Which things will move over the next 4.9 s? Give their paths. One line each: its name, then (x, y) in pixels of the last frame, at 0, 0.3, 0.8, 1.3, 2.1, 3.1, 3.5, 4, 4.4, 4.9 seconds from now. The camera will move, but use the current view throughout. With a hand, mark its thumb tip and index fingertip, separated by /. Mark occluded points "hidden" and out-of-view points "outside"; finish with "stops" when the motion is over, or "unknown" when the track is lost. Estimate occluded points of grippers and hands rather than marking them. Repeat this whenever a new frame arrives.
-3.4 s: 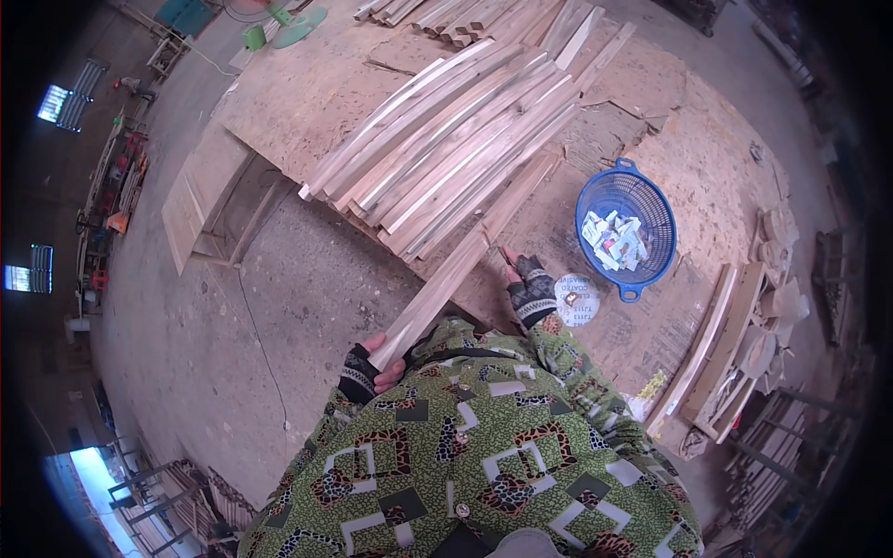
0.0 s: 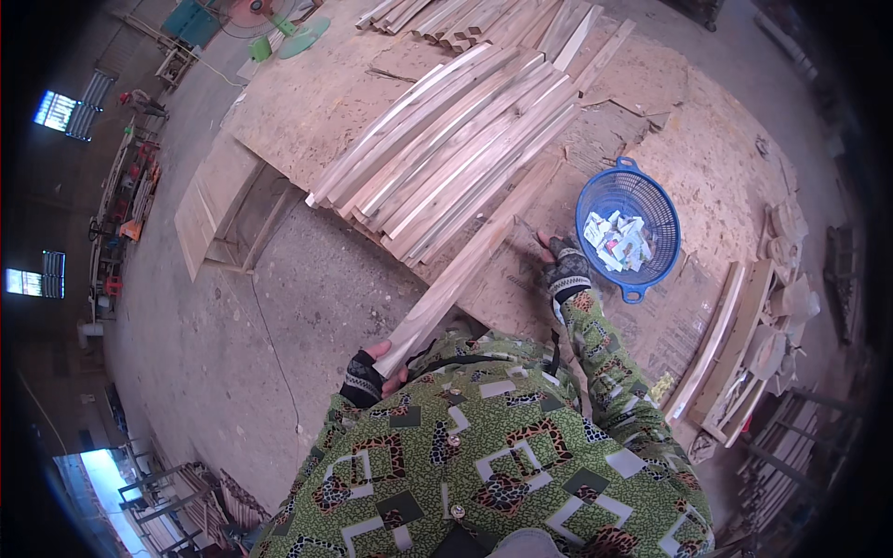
curved wooden slat: (480, 250) (478, 249) (474, 253) (474, 252) (483, 246) (508, 236) (507, 237) (511, 235) (502, 242) (499, 253)
wooden-handled putty knife: (539, 237) (523, 246) (519, 261) (497, 272) (600, 339) (606, 349) (606, 349) (606, 349) (606, 349) hidden
small white paper scrap: hidden hidden hidden hidden hidden hidden hidden hidden (599, 240) (470, 300)
left hand: (384, 341)/(409, 337) (380, 338)/(416, 341) (386, 340)/(418, 341) (383, 337)/(417, 343) (420, 333)/(410, 307) (436, 343)/(425, 316) (436, 343)/(424, 321) (441, 344)/(428, 320) (442, 346)/(431, 321) (451, 343)/(437, 312)
right hand: (550, 253)/(543, 234) (523, 260)/(523, 240) (518, 281)/(520, 259) (504, 291)/(502, 266) (606, 352)/(602, 331) (624, 245)/(625, 239) (594, 270)/(600, 269) (601, 230)/(607, 223) (601, 227)/(607, 224) (480, 296)/(485, 292)

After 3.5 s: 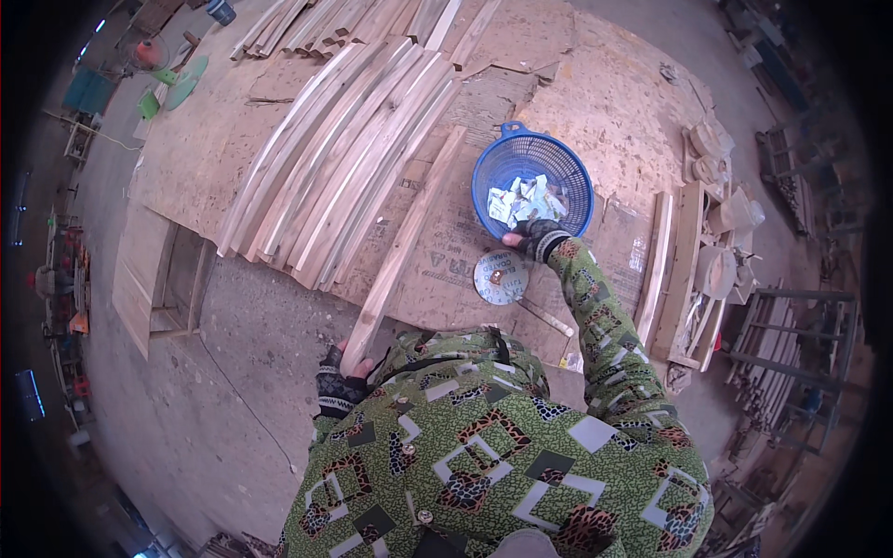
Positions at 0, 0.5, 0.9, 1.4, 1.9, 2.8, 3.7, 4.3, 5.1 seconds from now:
curved wooden slat: (407, 237) (410, 235) (400, 246) (399, 259) (397, 258) (401, 254) (397, 256) (376, 258) (385, 238)
small white paper scrap: hidden hidden (505, 212) (386, 312) (385, 317) (382, 318) hidden hidden (431, 116)
left hand: (369, 361)/(352, 342) (374, 361)/(356, 340) (374, 363)/(357, 343) (381, 359)/(359, 333) (383, 360)/(359, 330) (383, 358)/(362, 332) (357, 359)/(345, 344) (338, 348)/(284, 340) (342, 382)/(342, 348)
right hand: (508, 243)/(515, 239) (508, 200)/(512, 191) (504, 198)/(509, 193) (393, 307)/(398, 300) (387, 311)/(388, 302) (404, 320)/(371, 309) (420, 277)/(397, 256) (397, 257)/(373, 240) (434, 150)/(416, 150)

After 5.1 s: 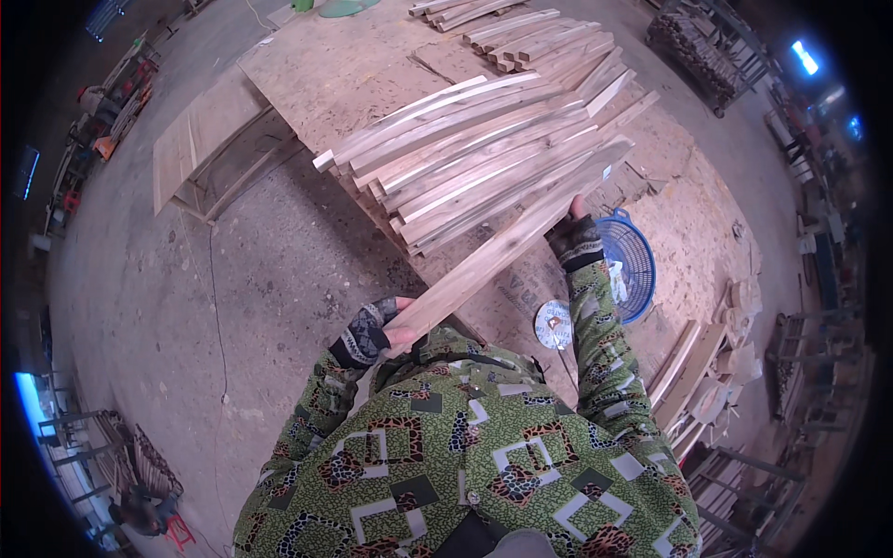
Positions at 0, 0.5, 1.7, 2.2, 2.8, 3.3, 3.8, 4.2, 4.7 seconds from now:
curved wooden slat: (516, 239) (498, 253) (485, 251) (477, 251) (498, 249) (507, 244) (508, 247) (500, 256) (500, 256)
small white paper scrap: (607, 173) (576, 186) hidden hidden hidden hidden hidden hidden hidden
white and yellow printed paper scrap: hidden hidden hidden hidden (627, 267) (493, 298) (487, 279) (475, 294) (491, 288)
left hand: (414, 337)/(420, 308) (422, 336)/(420, 304) (389, 312)/(372, 292) (374, 314)/(361, 295) (401, 317)/(392, 291) (446, 298)/(442, 294) (449, 295)/(448, 295) (469, 292)/(465, 286) (482, 303)/(475, 299)
right hand: (579, 196)/(561, 188) (549, 233)/(545, 231) (616, 272)/(621, 262) (613, 279)/(615, 270) (615, 272)/(616, 269) (509, 297)/(511, 294) (500, 273)/(499, 272) (484, 289)/(482, 285) (489, 298)/(492, 296)

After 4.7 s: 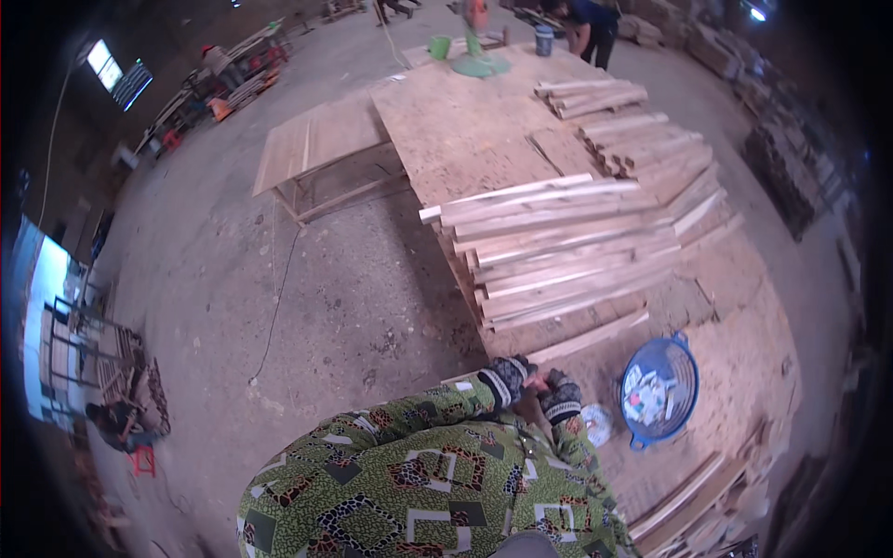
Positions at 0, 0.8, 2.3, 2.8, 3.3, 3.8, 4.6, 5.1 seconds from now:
white and yellow printed paper scrap: (541, 374) (565, 372) (534, 378) (529, 371) (531, 374) (547, 372) (527, 386) (537, 365)
left hand: (529, 385)/(524, 380) (543, 376)/(538, 366) (515, 365)/(520, 368) (531, 380)/(529, 367) (517, 378)/(513, 377) (531, 376)/(527, 375) (515, 386)/(518, 377) (528, 363)/(528, 353)
right hand: (537, 383)/(540, 381) (576, 373)/(575, 380) (554, 378)/(545, 376) (538, 372)/(542, 374) (554, 375)/(557, 376) (556, 374)/(555, 373) (541, 387)/(543, 387) (547, 367)/(546, 368)

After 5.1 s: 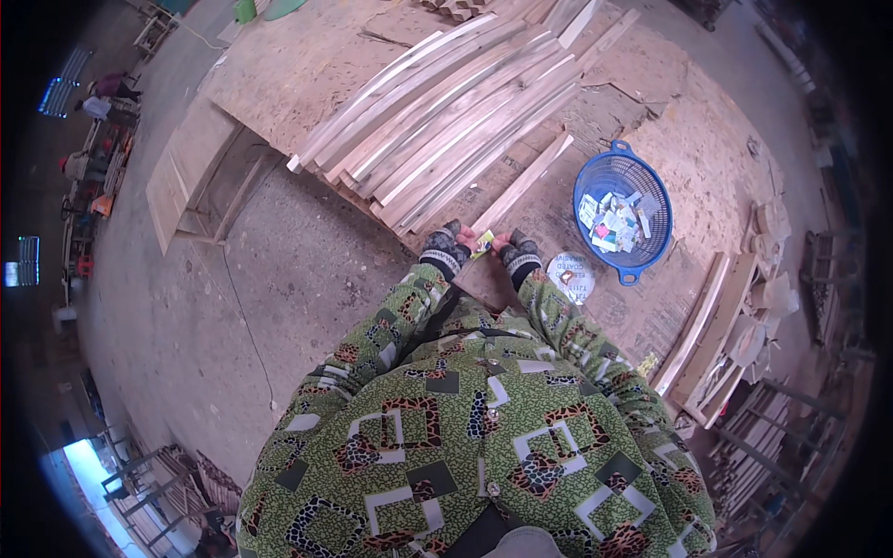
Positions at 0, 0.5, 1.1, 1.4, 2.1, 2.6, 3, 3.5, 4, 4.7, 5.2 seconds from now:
curved wooden slat: (504, 204) (504, 204) (504, 204) (503, 207) (468, 243) (467, 237) (483, 239) (480, 230) (485, 225) (481, 231) (507, 176)
white and yellow printed paper scrap: (483, 244) (483, 230) (482, 228) (485, 229) (457, 256) (456, 246) (464, 254) (458, 248) (462, 244) (463, 233) (560, 254)
left hand: (472, 247)/(467, 237) (474, 236)/(468, 223) (473, 234)/(464, 221) (448, 279)/(434, 260) (402, 334)/(390, 306) (399, 331)/(388, 304) (414, 332)/(402, 302) (413, 325)/(406, 299) (414, 324)/(407, 298) (404, 328)/(413, 291) (435, 344)/(427, 283)
right hand: (495, 241)/(494, 242) (494, 228)/(495, 229) (491, 229)/(495, 229) (501, 232)/(504, 229) (468, 252)/(460, 240) (475, 237)/(467, 227) (477, 248)/(484, 240) (472, 250)/(463, 235) (474, 246)/(469, 230) (497, 268)/(487, 270) (456, 276)/(465, 237)

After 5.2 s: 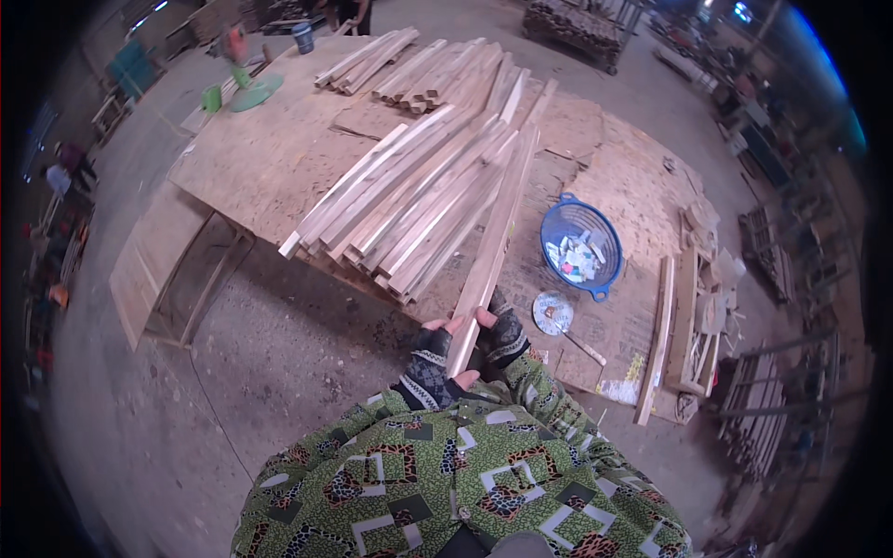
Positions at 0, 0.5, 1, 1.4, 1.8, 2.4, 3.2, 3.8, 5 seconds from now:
curved wooden slat: (498, 230) (592, 240) (648, 295) (656, 323) (655, 322) (654, 336) stops
wooden-handled putty knife: (582, 346) (582, 346) (582, 346) (582, 346) (582, 346) (582, 346) (582, 346) (579, 340) (560, 337)
white and yellow printed paper scrap: (548, 284) (606, 286) (648, 288) (649, 334) stops
curved wooden slat: hidden hidden hidden hidden (469, 218) (469, 218) (463, 222) (468, 265) (472, 268)
left hand: (476, 373)/(462, 318) (524, 373)/(494, 304) (490, 347)/(464, 312) (501, 354)/(479, 323) (507, 354)/(487, 325) (427, 302)/(406, 288) (418, 303)/(389, 285) (423, 347)/(404, 340) (426, 355)/(408, 345)
right hand: (482, 310)/(476, 283) (584, 304)/(564, 263) (625, 347)/(644, 326) (626, 382)/(649, 363) (628, 379)/(647, 363) (721, 346)/(725, 329) (785, 478)/(806, 450) (583, 341)/(589, 327) (559, 339)/(560, 333)

